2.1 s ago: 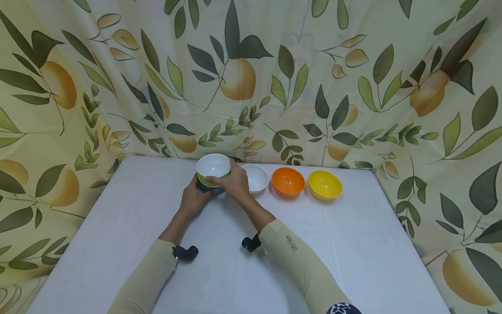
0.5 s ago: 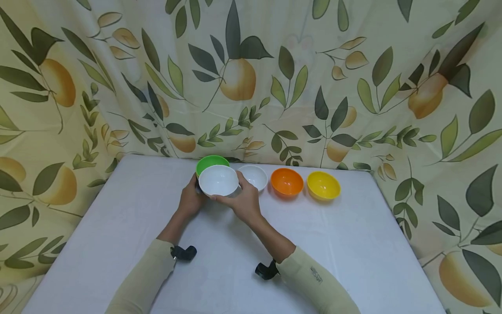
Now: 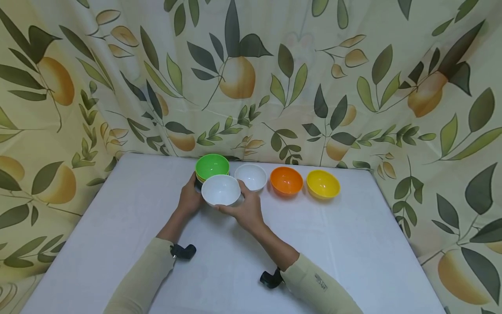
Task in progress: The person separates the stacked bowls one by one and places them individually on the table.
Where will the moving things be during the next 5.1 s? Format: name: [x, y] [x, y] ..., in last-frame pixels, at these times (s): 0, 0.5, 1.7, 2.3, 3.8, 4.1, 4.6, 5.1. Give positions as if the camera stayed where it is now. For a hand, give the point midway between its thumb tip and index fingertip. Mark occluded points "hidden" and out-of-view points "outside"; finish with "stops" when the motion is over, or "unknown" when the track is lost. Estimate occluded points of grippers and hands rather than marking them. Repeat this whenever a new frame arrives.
white bowl: [220, 191] [223, 197] [225, 205] stops
right hand: [233, 192] [235, 198] [239, 205] [240, 208] [242, 195] [239, 188] [238, 181] [236, 176]

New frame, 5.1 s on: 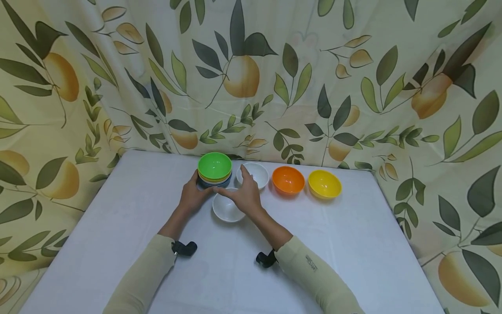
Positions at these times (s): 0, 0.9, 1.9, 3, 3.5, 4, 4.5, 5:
green bowl: [214, 166] [215, 165] [214, 166] [214, 166] [215, 164] [213, 161] [219, 165] [229, 173]
right hand: [239, 175] [232, 166] [225, 170] [226, 169] [226, 166] [227, 163] [233, 167] [241, 174]

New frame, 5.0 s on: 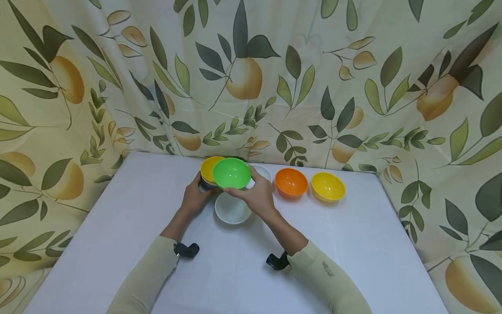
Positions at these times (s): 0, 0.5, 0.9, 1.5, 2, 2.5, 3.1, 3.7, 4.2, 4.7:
green bowl: [231, 174] [241, 180] [250, 186] [256, 193] [265, 198] [270, 201] [271, 207] [274, 211] stops
right hand: [243, 176] [252, 182] [265, 186] [271, 193] [277, 200] [281, 204] [281, 209] [284, 214] stops

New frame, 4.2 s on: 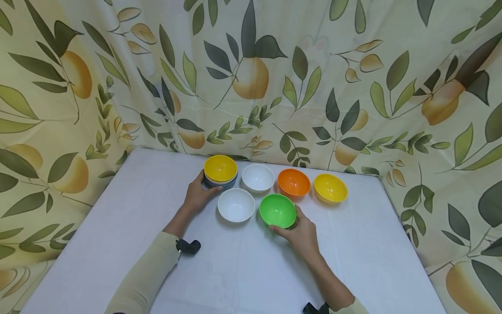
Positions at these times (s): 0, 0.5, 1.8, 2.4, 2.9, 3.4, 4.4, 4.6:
right hand: [287, 215] [288, 217] [290, 207] [278, 192] [265, 184] [259, 180] [247, 172] [244, 170]

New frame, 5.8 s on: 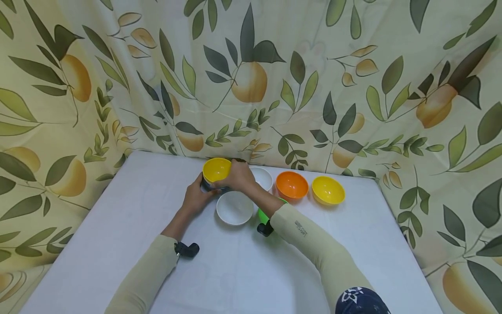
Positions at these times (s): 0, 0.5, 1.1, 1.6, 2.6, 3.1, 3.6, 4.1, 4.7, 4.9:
yellow bowl: [218, 171] [218, 170] [217, 171] [217, 170] [217, 168] [218, 165] [228, 170] [238, 174] [249, 179] [254, 182]
right hand: [230, 176] [230, 177] [229, 177] [231, 175] [229, 170] [229, 168] [239, 171] [250, 174] [261, 181] [267, 184]

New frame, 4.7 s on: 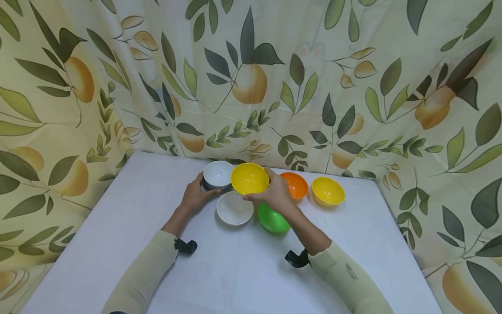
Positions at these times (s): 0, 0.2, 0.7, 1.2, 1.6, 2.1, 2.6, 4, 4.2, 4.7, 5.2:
yellow bowl: [249, 180] [254, 182] [272, 192] [283, 197] [294, 200] [305, 206] [316, 211] [317, 218] stops
right hand: [261, 181] [267, 184] [284, 194] [296, 198] [306, 201] [315, 208] [324, 213] [333, 218] [332, 214] [309, 202] [281, 187]

